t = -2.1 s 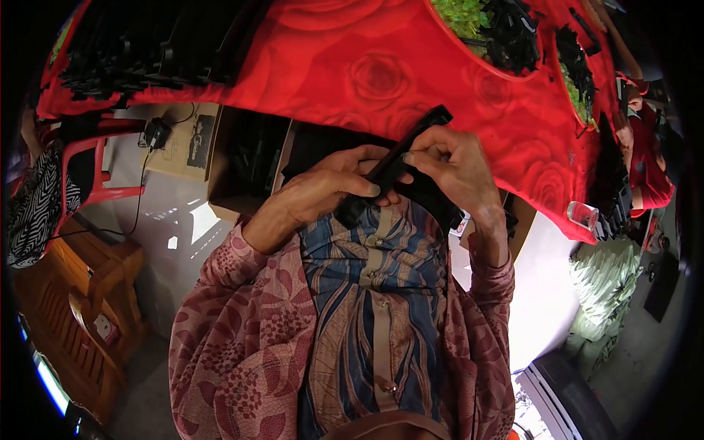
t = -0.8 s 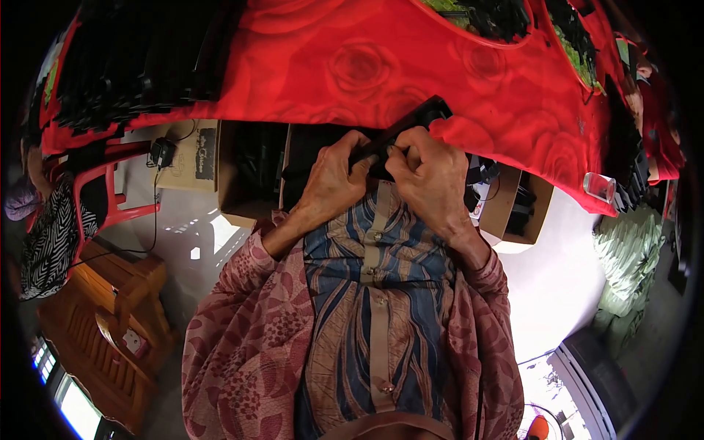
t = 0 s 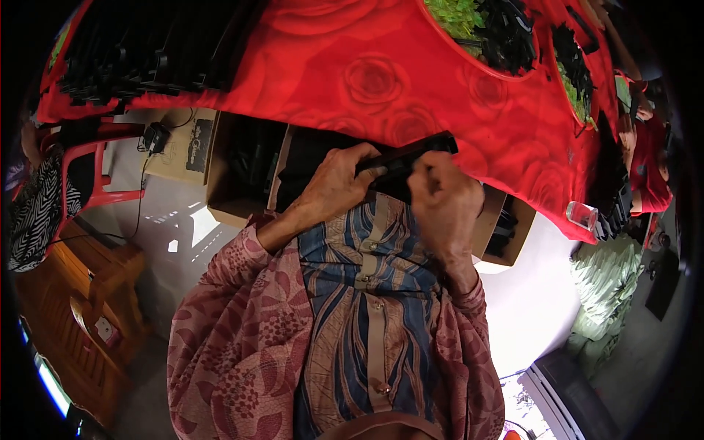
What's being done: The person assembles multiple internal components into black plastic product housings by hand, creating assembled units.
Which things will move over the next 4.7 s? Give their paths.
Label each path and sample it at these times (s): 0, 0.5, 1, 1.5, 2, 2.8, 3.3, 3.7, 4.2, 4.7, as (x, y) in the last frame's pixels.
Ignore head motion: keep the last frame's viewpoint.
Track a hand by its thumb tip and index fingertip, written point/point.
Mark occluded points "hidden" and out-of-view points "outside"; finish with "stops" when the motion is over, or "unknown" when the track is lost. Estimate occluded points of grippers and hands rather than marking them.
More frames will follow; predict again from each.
long black plastic housing: (391, 163) (391, 172) (384, 181) (381, 184) (376, 182) (382, 168) (381, 171) (369, 179) (363, 180) (359, 176)
left hand: (377, 171)/(377, 166) (380, 175)/(375, 170) (366, 182)/(359, 179) (365, 188)/(358, 182) (359, 188)/(360, 174) (368, 157)/(378, 163) (363, 177)/(373, 157) (351, 188)/(356, 175) (353, 186)/(357, 172) (346, 183)/(349, 168)
right hand: (419, 171)/(424, 169) (421, 149)/(433, 146) (404, 185)/(411, 166) (395, 192)/(405, 180) (389, 197)/(398, 187) (414, 152)/(418, 143) (396, 179)/(407, 161) (377, 195)/(387, 179) (374, 195)/(382, 177) (370, 194)/(376, 174)

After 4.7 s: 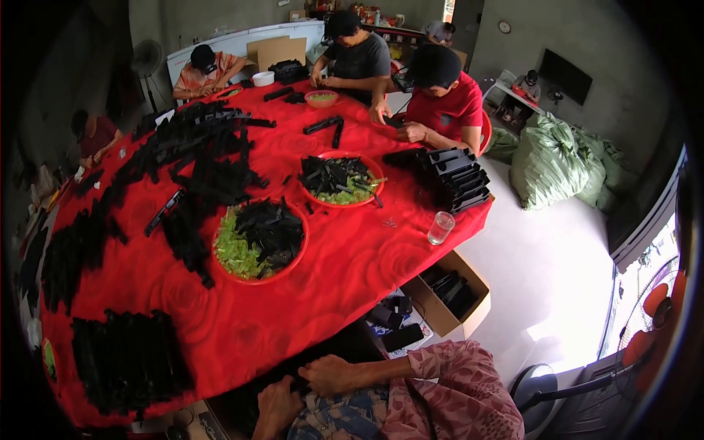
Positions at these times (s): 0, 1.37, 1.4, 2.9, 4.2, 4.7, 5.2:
long black plastic housing: (299, 384) (267, 342) (266, 342) (238, 347) (270, 371) (271, 372) (232, 371)
left hand: (295, 393)/(291, 385) (287, 361)/(266, 343) (287, 359)/(266, 341) (240, 343)/(254, 340) (288, 369)/(274, 362) (291, 369)/(278, 356) (267, 359)/(251, 337)
right hand: (316, 387)/(309, 374) (285, 346)/(276, 334) (284, 345)/(274, 333) (272, 344)/(260, 328) (286, 353)/(283, 337) (292, 345)/(286, 329) (301, 318)/(300, 315)

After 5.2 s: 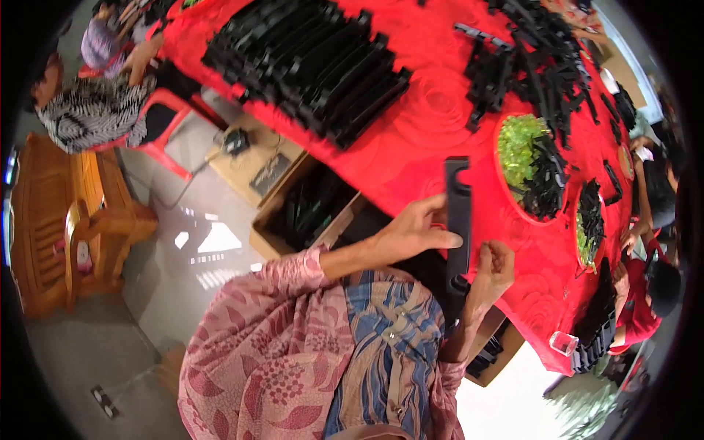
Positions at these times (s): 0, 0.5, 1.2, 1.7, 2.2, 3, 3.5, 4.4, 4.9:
long black plastic housing: (458, 225) (303, 214) (345, 209) stops
long black plastic housing: hidden hidden hidden (490, 67) (484, 161) (452, 254) (440, 258) (413, 228) (426, 212)
left hand: (458, 243)/(468, 210) (302, 213)/(302, 204) (405, 198)/(411, 193) (494, 96)/(472, 76) (443, 203)/(437, 184) (393, 268)/(400, 250) (427, 232)/(433, 259) (405, 215)/(424, 219) (415, 203)/(430, 206)
right hand: (487, 246)/(488, 244) (485, 239)/(488, 236) (473, 239)/(478, 236) (471, 238)/(473, 237) (466, 244)/(477, 237) (512, 247)/(509, 231) (466, 205)/(454, 188) (540, 176)/(540, 169) (535, 168)/(537, 166)

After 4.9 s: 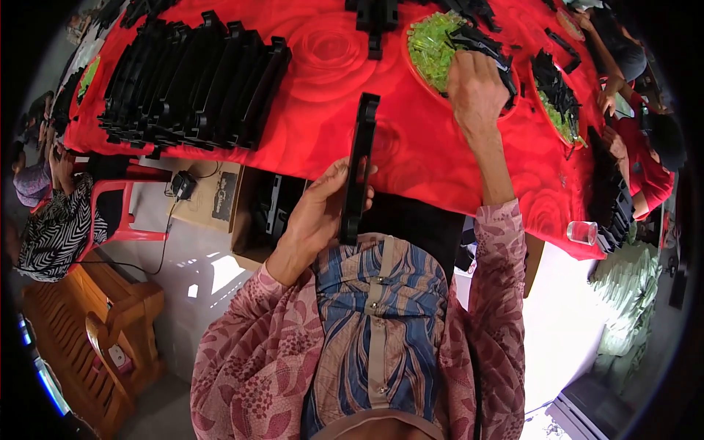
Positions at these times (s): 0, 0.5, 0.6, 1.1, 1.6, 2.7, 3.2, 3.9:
long black plastic housing: (359, 169) (381, 171) (383, 173) (378, 174) (384, 172) (392, 204) (380, 224) (375, 238)
small translucent green vial: hidden (405, 176) (403, 178) (390, 184) hidden hidden hidden hidden
left hand: (341, 167)/(361, 161) (379, 198)/(380, 170) (380, 198)/(378, 169) (379, 197)/(371, 181) (378, 194)/(371, 178) (380, 216)/(378, 207) (371, 236)/(368, 225) (359, 246)/(358, 230)
right hand: (460, 66)/(461, 63) (420, 172)/(420, 164) (415, 176)/(415, 165) (397, 181)/(402, 174) (394, 184)/(397, 178) (426, 210)/(450, 178) (400, 235)/(398, 213) (391, 251)/(392, 235)

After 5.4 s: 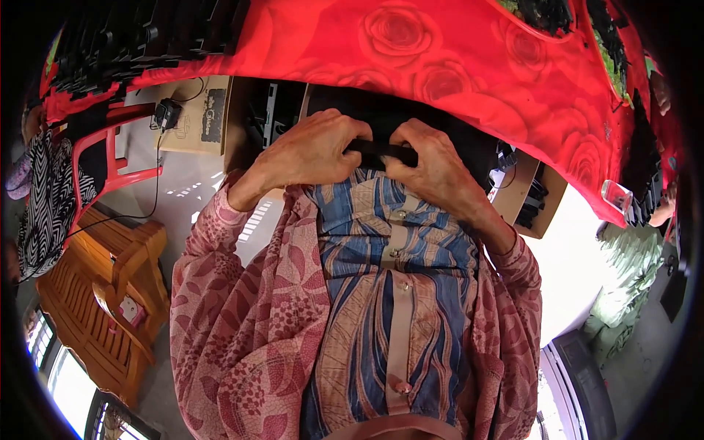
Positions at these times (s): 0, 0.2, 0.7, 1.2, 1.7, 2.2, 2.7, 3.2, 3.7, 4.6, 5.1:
long black plastic housing: (374, 151) (380, 148) (399, 148) (410, 137) (414, 133) (427, 122) (384, 86) (390, 90) (377, 76) (387, 88) (406, 110)
small translucent green vial: hidden hidden (400, 148) (409, 138) (414, 136) (426, 125) (385, 93) (391, 96) (388, 97) (385, 98) hidden
small thin black plastic strip: hidden hidden hidden hidden hidden hidden (501, 0) (495, 0) (429, 147) (425, 115) hidden
left hand: (350, 153)/(363, 136) (358, 156)/(367, 139) (359, 150)/(371, 142) (393, 146)/(399, 132) (401, 140)/(414, 115) (414, 135)/(419, 105) (369, 76)/(393, 80) (410, 116)/(398, 91) (405, 99)/(407, 86) (411, 132)/(398, 96) (413, 128)/(395, 101)
right hand: (388, 167)/(397, 145) (406, 160)/(405, 139) (451, 137)/(451, 120) (446, 96)/(442, 96) (443, 90)/(443, 91) (447, 76)/(447, 77) (525, 15)/(524, 10) (511, 9)/(512, 8) (451, 169)/(449, 158) (434, 124)/(440, 115) (435, 124)/(441, 121)

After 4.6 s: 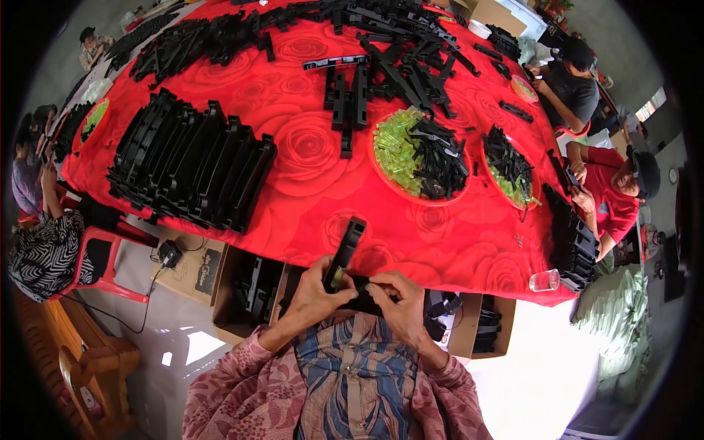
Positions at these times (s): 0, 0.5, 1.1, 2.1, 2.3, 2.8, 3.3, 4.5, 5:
long black plastic housing: (340, 267) (353, 281) (355, 283) (354, 261) (359, 279) (364, 283) (366, 281) (360, 283) (359, 283)
small translucent green vial: (339, 274) hidden hidden hidden (360, 280) (364, 285) (367, 282) hidden hidden
small thin black plastic strip: (364, 283) hidden hidden (409, 266) (399, 261) (383, 278) (393, 271) hidden hidden
left hand: (356, 294)/(347, 272) (358, 292)/(346, 275) (358, 296)/(349, 276) (349, 256)/(369, 254) (359, 291)/(371, 270) (353, 285)/(362, 280) (353, 302)/(364, 282) (348, 302)/(360, 282) (349, 301)/(356, 287)
right hand: (370, 287)/(374, 281) (372, 287)/(376, 285) (368, 296)/(373, 292) (419, 268)/(424, 266) (411, 262)/(414, 259) (389, 276)/(393, 275) (406, 269)/(407, 268) (374, 273)/(377, 273) (370, 277)/(378, 275)

